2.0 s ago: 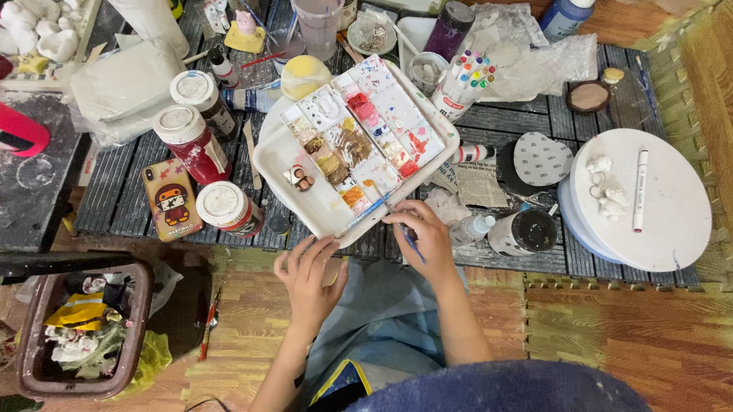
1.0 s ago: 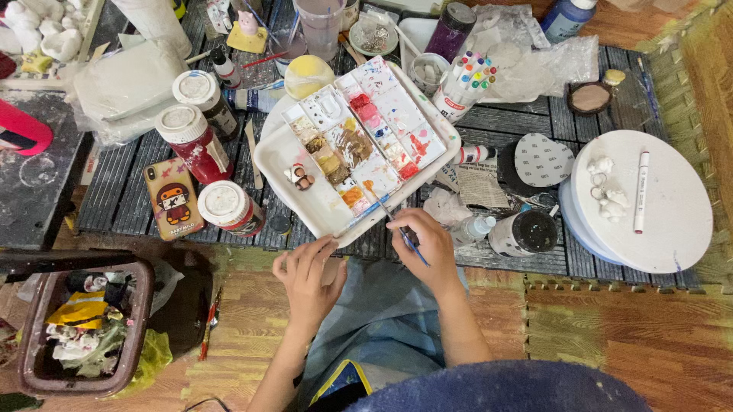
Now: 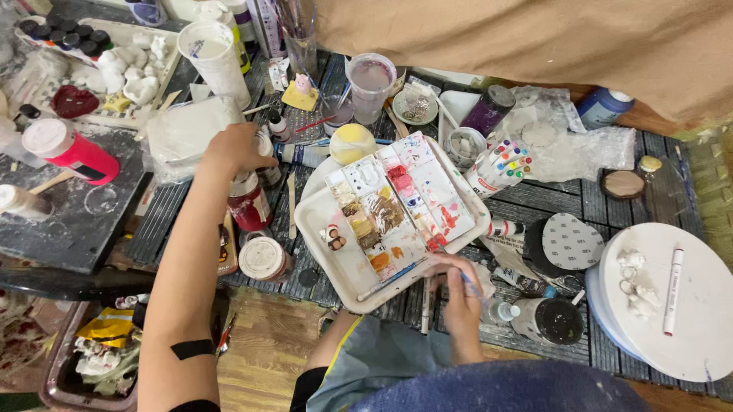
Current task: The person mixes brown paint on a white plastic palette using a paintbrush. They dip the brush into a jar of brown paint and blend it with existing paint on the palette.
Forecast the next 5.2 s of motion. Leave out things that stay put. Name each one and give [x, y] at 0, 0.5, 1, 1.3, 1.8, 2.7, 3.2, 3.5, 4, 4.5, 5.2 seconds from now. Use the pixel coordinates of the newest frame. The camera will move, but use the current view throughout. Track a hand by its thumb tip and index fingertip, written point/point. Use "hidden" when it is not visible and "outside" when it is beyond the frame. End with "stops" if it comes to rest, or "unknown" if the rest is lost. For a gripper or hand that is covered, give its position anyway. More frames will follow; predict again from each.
blue-handled paintbrush: [460, 272] [402, 224] [425, 254] [431, 261] [434, 280] [416, 311] [424, 309] [429, 308] [436, 331] [384, 355] [376, 343]
jar of brown paint: [268, 167] [311, 186] [353, 265] [374, 267] [359, 281] [380, 277] [378, 318] [352, 329] [319, 318] [325, 320] [329, 318]
white jar lid with brown paint inside: [261, 144] [283, 191] [306, 266] [332, 259] [313, 279] [241, 212] [248, 255] [242, 250] stops
left hand: [275, 167]/[256, 130] [303, 204]/[282, 162] [321, 253]/[333, 235] [325, 285]/[320, 231] [320, 259]/[315, 268] [257, 226]/[250, 205] [281, 286]/[216, 240] [385, 359]/[351, 303] [327, 311]/[301, 286] [338, 317]/[309, 288] [339, 316]/[313, 287]
right hand: [451, 267]/[437, 260] [345, 267]/[392, 242] [373, 272]/[383, 261] [382, 272]/[410, 266] [383, 294]/[400, 297] [379, 295]/[422, 289] [368, 333]/[419, 317] [352, 334]/[397, 328] [472, 338]/[460, 330] [391, 358]/[387, 358] [384, 344]/[379, 345]

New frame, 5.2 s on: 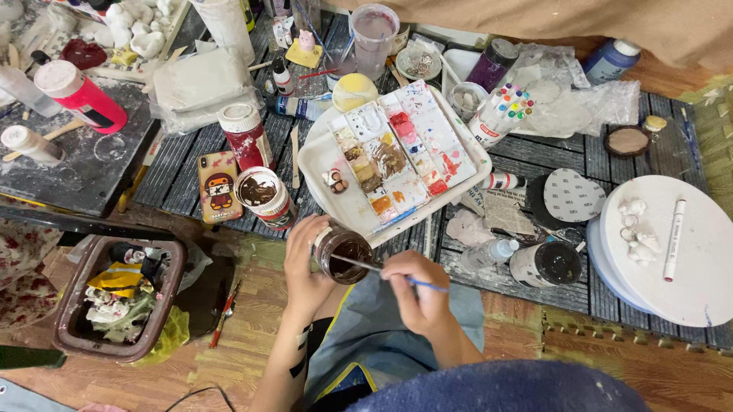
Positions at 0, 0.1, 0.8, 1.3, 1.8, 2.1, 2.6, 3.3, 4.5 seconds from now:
blue-handled paintbrush: [386, 271] [397, 266] [433, 254] [407, 274] [425, 183] [404, 164] [405, 167] [438, 212] [433, 213]
left hand: [350, 255]/[326, 224] [347, 253]/[325, 223] [342, 256]/[319, 223] [340, 257]/[320, 225] [334, 259]/[320, 225] [340, 262]/[320, 228] [339, 264]/[319, 229] [346, 266]/[322, 232] [358, 274]/[339, 236]
right hand: [393, 272]/[389, 273] [415, 264]/[408, 264] [463, 253]/[454, 250] [417, 277]/[417, 270] [427, 185]/[426, 182] [405, 161]/[403, 160] [402, 166]/[403, 163] [445, 211]/[445, 207] [435, 213]/[436, 211]

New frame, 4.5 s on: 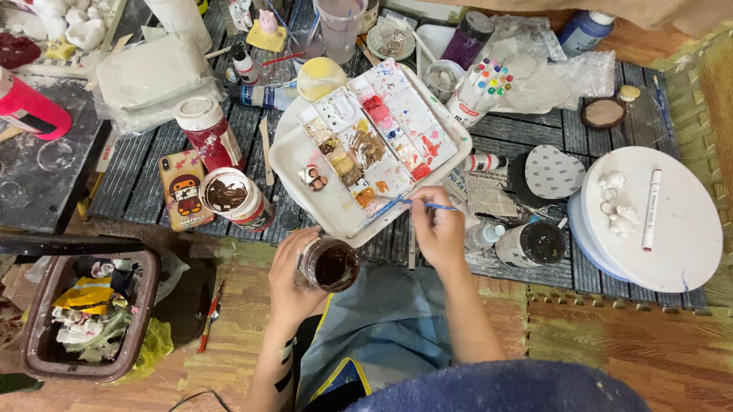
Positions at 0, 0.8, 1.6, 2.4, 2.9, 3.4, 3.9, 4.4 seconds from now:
blue-handled paintbrush: [412, 203] [417, 199] [411, 201] [408, 196] [400, 195] [397, 190] [403, 184] [406, 182]
left hand: [339, 274]/[315, 236] [341, 279]/[315, 239] [347, 294]/[337, 244] [344, 294]/[335, 245] [345, 290]/[334, 245] [345, 287]/[333, 244] stops
right hand: [414, 202]/[415, 200] [420, 196]/[418, 193] [415, 197]/[413, 198] [409, 194]/[406, 197] [406, 191]/[403, 193] [399, 187]/[397, 188] [405, 180]/[403, 181] [409, 179]/[406, 181]

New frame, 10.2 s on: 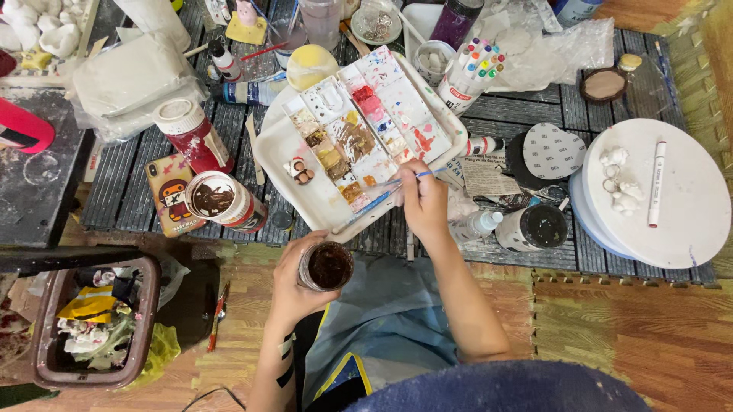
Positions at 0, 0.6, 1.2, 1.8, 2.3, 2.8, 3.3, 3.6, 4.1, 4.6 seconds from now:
blue-handled paintbrush: [404, 179] [370, 162] [382, 166] [393, 176] [395, 171] [402, 159] [399, 163] [388, 169] [397, 173] [403, 192]
right hand: [401, 171]/[395, 177] [364, 161]/[364, 159] [378, 162]/[377, 162] [397, 165]/[390, 171] [394, 162]/[389, 169] [400, 152]/[396, 158] [398, 156]/[394, 165] [384, 161]/[381, 169] [399, 162]/[391, 170] [407, 190]/[407, 187]

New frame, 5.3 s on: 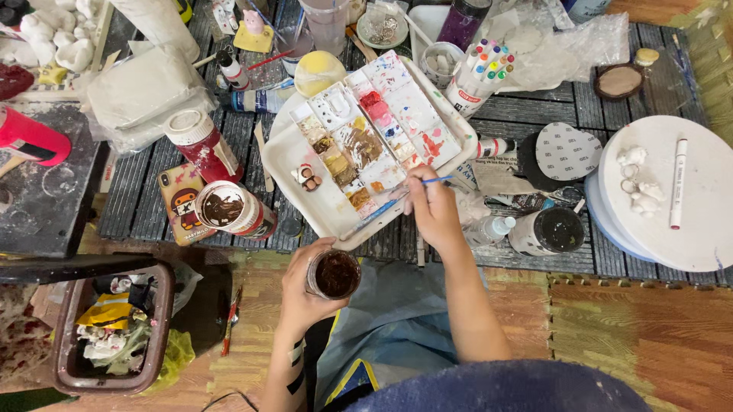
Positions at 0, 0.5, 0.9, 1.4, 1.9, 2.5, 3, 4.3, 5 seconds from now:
blue-handled paintbrush: [412, 184] [407, 185] [415, 188] [400, 197] [404, 197] [416, 203] [405, 189] [398, 177] [403, 179]
right hand: [409, 181]/[405, 185] [408, 178]/[405, 180] [418, 179]/[411, 182] [398, 190]/[393, 192] [406, 190]/[399, 195] [422, 205]/[427, 199] [405, 190]/[407, 185] [397, 181]/[398, 174] [405, 182]/[405, 175]

